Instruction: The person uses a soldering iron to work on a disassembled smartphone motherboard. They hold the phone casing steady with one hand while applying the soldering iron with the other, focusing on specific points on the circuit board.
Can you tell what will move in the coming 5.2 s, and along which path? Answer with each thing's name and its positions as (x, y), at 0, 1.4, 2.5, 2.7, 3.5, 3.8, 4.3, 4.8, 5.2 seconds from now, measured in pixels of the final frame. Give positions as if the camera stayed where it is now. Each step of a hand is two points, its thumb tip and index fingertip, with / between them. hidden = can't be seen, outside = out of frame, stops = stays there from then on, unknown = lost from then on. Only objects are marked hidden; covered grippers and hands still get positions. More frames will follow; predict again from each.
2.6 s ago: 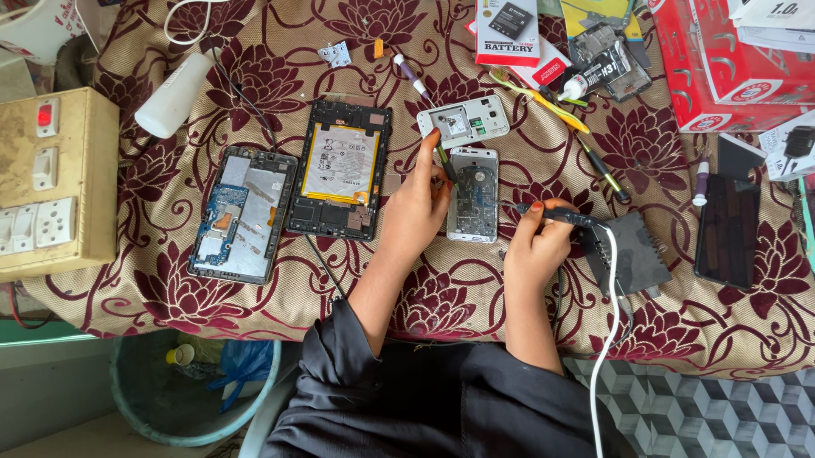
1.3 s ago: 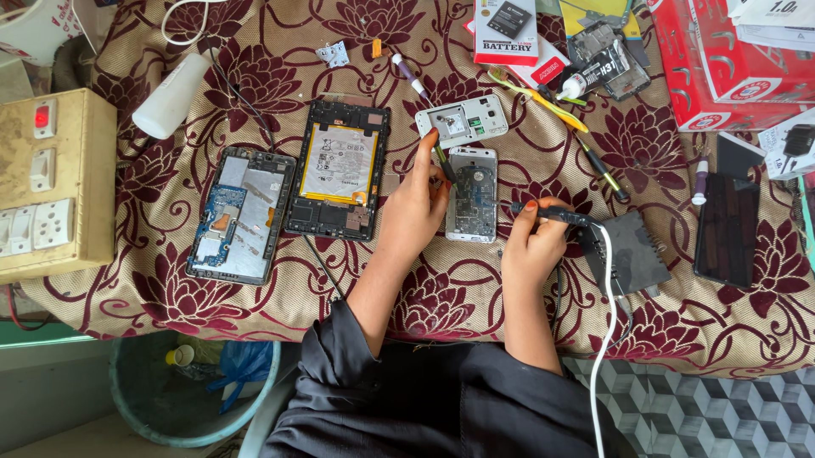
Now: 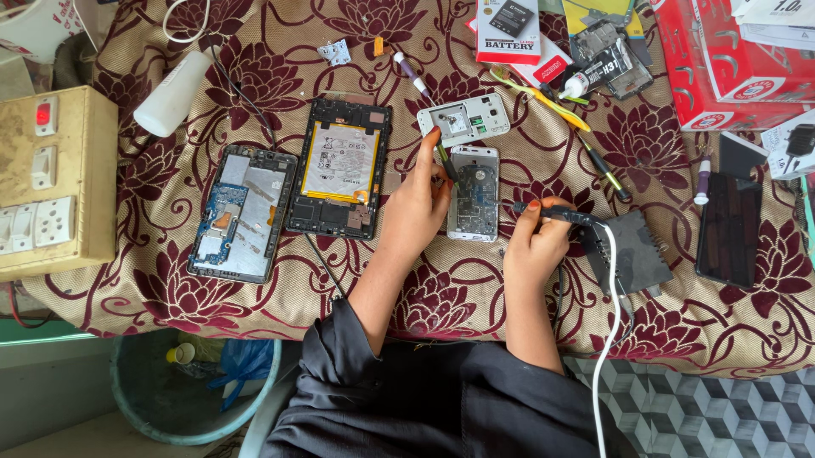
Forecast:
right hand: (535, 205)/(539, 205) (536, 205)/(540, 205) (530, 205)/(533, 203) (526, 205)/(528, 202) (518, 204)/(518, 201) stops

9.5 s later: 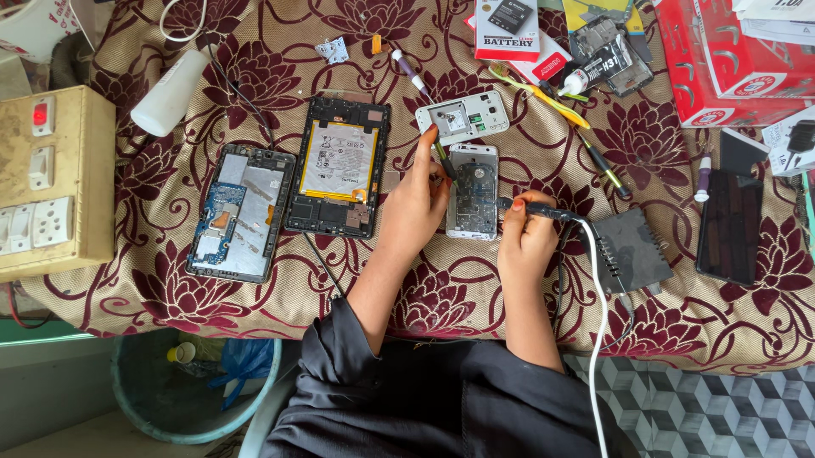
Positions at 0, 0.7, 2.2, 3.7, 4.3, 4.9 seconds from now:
black soldering iron with white cord: (540, 209) (539, 209) (517, 208) stops
right hand: (516, 204)/(518, 202) (517, 204)/(519, 203) (498, 201)/(500, 195) stops

